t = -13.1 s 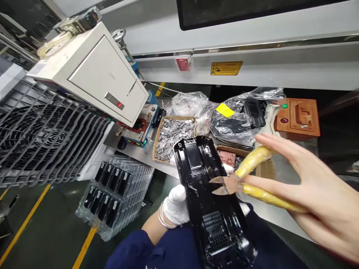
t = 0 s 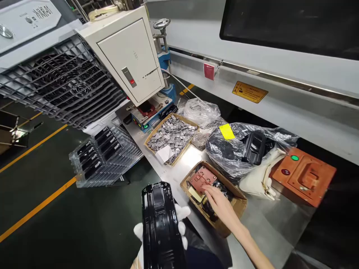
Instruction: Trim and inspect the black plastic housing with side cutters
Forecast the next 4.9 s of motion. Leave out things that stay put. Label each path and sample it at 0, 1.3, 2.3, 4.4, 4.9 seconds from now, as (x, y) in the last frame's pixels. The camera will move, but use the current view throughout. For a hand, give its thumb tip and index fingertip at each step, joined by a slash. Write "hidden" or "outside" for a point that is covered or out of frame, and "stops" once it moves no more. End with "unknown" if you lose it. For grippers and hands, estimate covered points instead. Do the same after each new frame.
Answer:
black plastic housing: hidden (152, 148) (170, 152) (143, 141) (140, 143)
small flat silver-grey clip: hidden (181, 148) (169, 151) hidden hidden
right hand: (206, 189)/(200, 187) (181, 142)/(186, 146) (170, 157)/(169, 152) unknown

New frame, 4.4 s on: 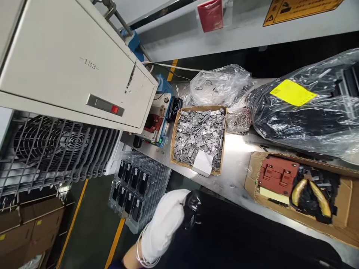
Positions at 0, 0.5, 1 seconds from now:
black plastic housing: (192, 211) (191, 219) (239, 218)
left hand: (179, 205)/(198, 192) (186, 211)/(195, 204) (162, 172)/(174, 168)

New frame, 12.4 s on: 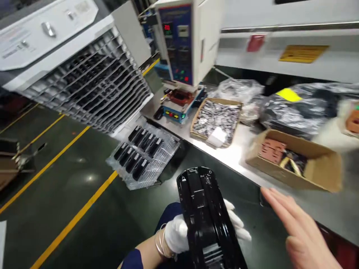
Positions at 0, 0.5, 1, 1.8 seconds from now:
black plastic housing: (209, 220) (201, 140) (199, 115) (182, 95)

